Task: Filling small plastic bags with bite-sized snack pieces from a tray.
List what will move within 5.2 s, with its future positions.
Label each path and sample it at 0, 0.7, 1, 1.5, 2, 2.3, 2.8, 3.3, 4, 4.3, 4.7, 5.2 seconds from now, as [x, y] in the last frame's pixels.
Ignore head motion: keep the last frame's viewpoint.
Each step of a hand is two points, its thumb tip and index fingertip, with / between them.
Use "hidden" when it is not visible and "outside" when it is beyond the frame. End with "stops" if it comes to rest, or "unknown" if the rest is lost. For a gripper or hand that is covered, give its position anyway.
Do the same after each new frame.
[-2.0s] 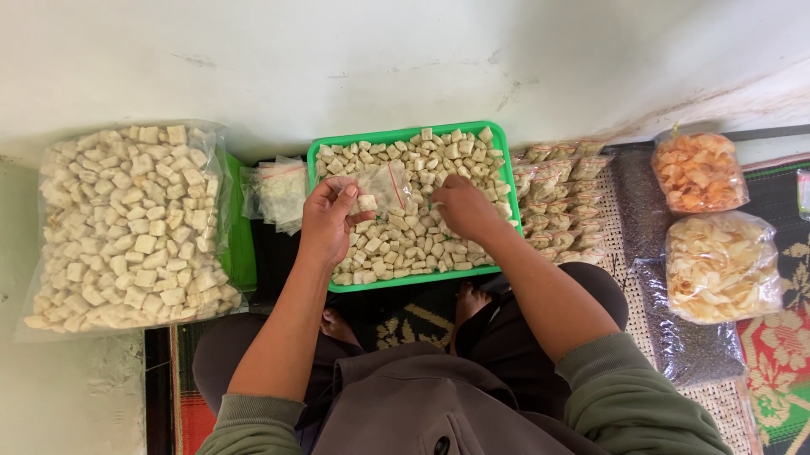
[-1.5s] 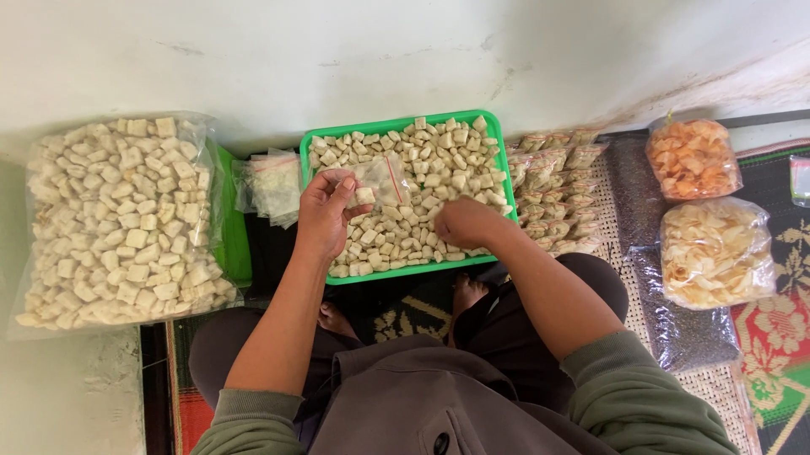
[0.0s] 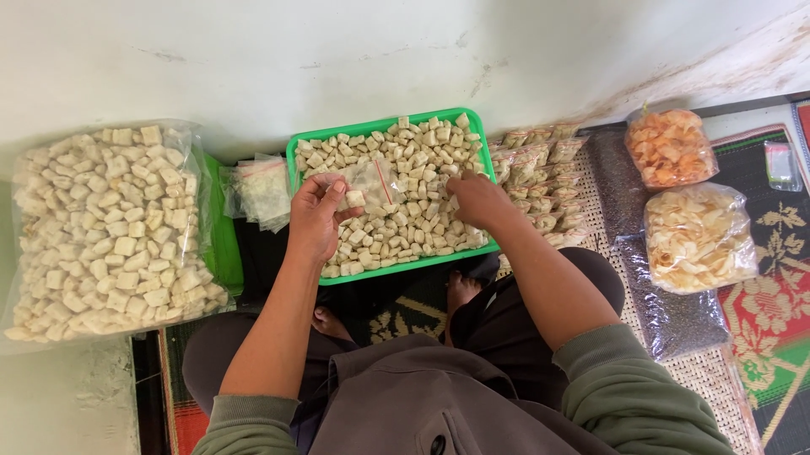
right hand: [459, 214]/[452, 195] [451, 213]/[450, 203] [449, 209]/[448, 203] [452, 193]/[457, 183] [474, 194]/[466, 193] [469, 191]/[468, 191] [459, 201]/[464, 197] [439, 194]/[433, 184] [454, 174]/[453, 170] [451, 188]/[452, 184] [447, 200]/[451, 189] [431, 196]/[427, 177]

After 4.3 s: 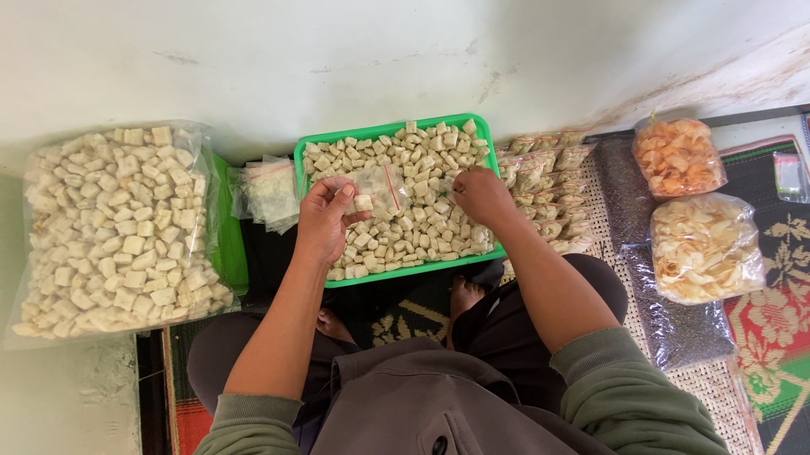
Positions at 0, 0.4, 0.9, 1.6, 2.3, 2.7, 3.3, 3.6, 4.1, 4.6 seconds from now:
small clear zip bag with red seal: [375, 191] [376, 190] [381, 198] [392, 206] [392, 207] [392, 211] stops
pale square snack piece: hidden hidden [424, 193] [416, 197] [414, 198] [412, 212] [409, 216] [403, 215] [409, 216] hidden
left hand: [349, 187]/[346, 185] [349, 186]/[347, 184] [358, 192]/[355, 190] [384, 208]/[373, 196] [378, 204]/[371, 197] [380, 204]/[374, 196] [382, 208]/[377, 199] stops
right hand: [457, 193]/[459, 189] [453, 204]/[457, 194] [438, 200]/[435, 181] [418, 206]/[424, 193] [410, 209]/[417, 172] [411, 224]/[408, 199] [410, 224]/[406, 205] [406, 224]/[407, 207] [407, 220]/[409, 200] [410, 220]/[416, 212]

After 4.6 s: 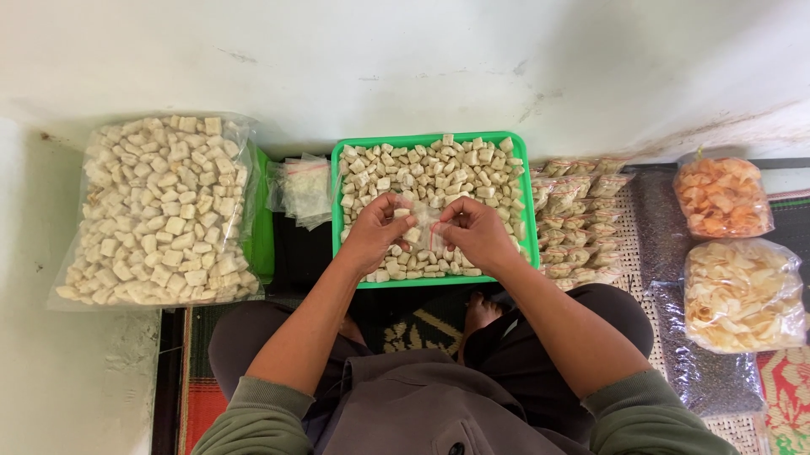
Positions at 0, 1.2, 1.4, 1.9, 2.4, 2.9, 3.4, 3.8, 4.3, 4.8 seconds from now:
small clear zip bag with red seal: [420, 222] [423, 223] [426, 225] [427, 224] [428, 224] [424, 227] [424, 228] [424, 229] [413, 208] [409, 200]
left hand: [413, 217]/[409, 205] [417, 222]/[412, 210] [418, 220]/[413, 209] [422, 225]/[415, 210] [425, 233]/[420, 208] [421, 228]/[419, 212] [422, 230]/[420, 216] [423, 234]/[419, 222] [400, 209]/[392, 197] [395, 202]/[386, 190]
right hand: [438, 229]/[445, 222] [430, 236]/[433, 213] [432, 229]/[436, 212] [436, 223]/[441, 212] [437, 223]/[447, 216] [435, 230]/[432, 223] [433, 227]/[433, 217] [432, 229]/[434, 220] [497, 195]/[495, 185] [498, 233]/[489, 232]

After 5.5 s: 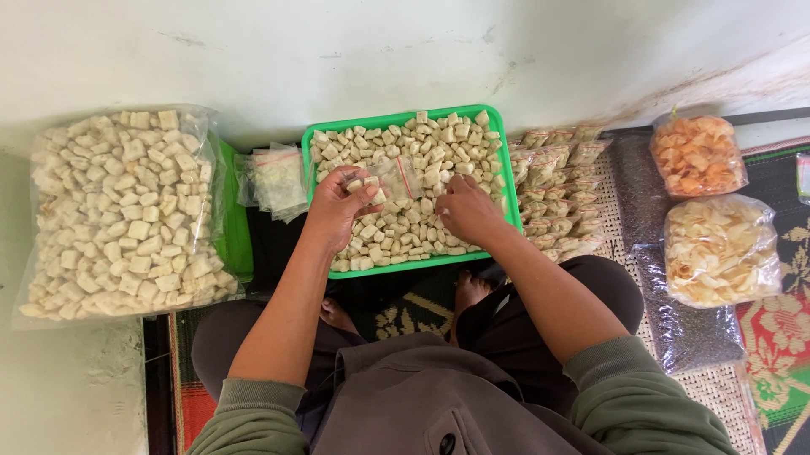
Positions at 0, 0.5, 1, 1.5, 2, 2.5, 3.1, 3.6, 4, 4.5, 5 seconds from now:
small clear zip bag with red seal: [389, 182] [389, 182] [388, 182] [389, 184] [400, 196] [403, 202] [397, 213] stops
pale square snack piece: hidden hidden hidden hidden [429, 192] [425, 199] [414, 209] hidden hidden hidden hidden
left hand: [377, 186]/[366, 174] [376, 187]/[365, 174] [376, 188]/[366, 175] [377, 189]/[367, 176] [386, 198]/[380, 187] [392, 203]/[388, 192] [398, 211]/[396, 203] [399, 207]/[397, 203] [400, 207]/[398, 203] [398, 209]/[402, 202] [395, 212]/[401, 199]
right hand: [444, 216]/[443, 213] [451, 219]/[444, 211] [442, 217]/[444, 215] [435, 220]/[439, 212] [434, 200]/[437, 189] [424, 206]/[427, 194] [418, 204]/[419, 209] [414, 208]/[424, 214] [412, 210]/[420, 220] [408, 209]/[410, 212] [408, 218]/[410, 221]

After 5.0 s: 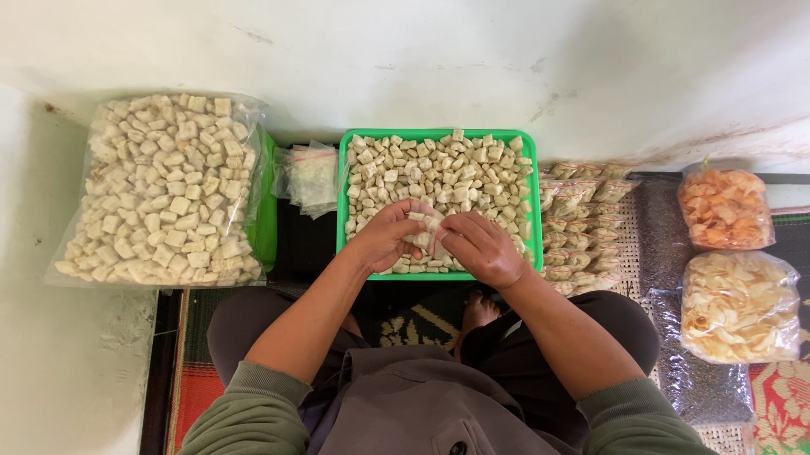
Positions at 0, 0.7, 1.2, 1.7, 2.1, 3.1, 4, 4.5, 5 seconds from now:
right hand: [441, 232]/[442, 235] [443, 225]/[447, 235] [462, 228]/[458, 210] [441, 228]/[443, 225] [437, 229]/[442, 220] [433, 233]/[442, 222] [434, 233]/[439, 222] [434, 239]/[441, 230] [435, 237]/[443, 230]

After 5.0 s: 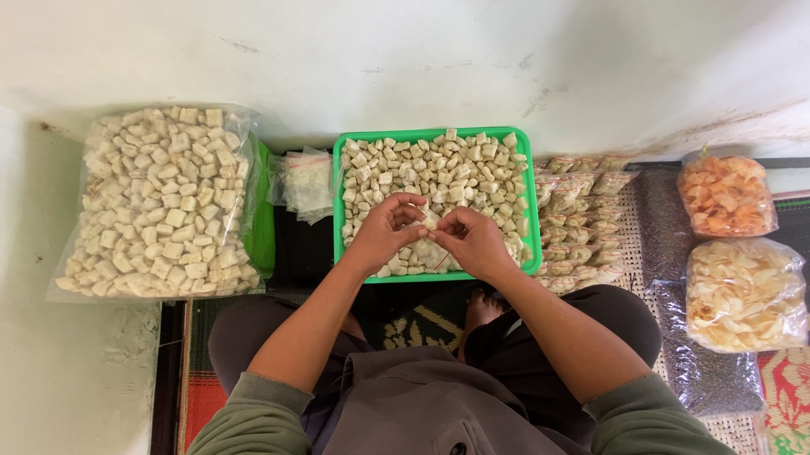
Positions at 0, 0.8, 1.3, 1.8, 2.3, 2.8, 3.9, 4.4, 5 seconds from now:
small clear zip bag with red seal: [428, 239] [429, 239] [429, 221] [431, 216] [429, 219] [429, 225] [431, 222] [421, 204] [419, 202]
left hand: [429, 232]/[424, 202] [431, 233]/[430, 207] [420, 218]/[417, 199] [419, 212]/[419, 204] [414, 209]/[419, 203] [427, 223]/[424, 213] [424, 215]/[423, 211] [401, 192]/[398, 189] [396, 192]/[396, 189]
right hand: [430, 238]/[439, 230] [435, 234]/[438, 230] [440, 224]/[444, 221] [442, 219]/[445, 209] [435, 221]/[442, 220] [432, 227]/[440, 219] [449, 219]/[454, 215] [467, 226]/[464, 224] [449, 237]/[451, 230]

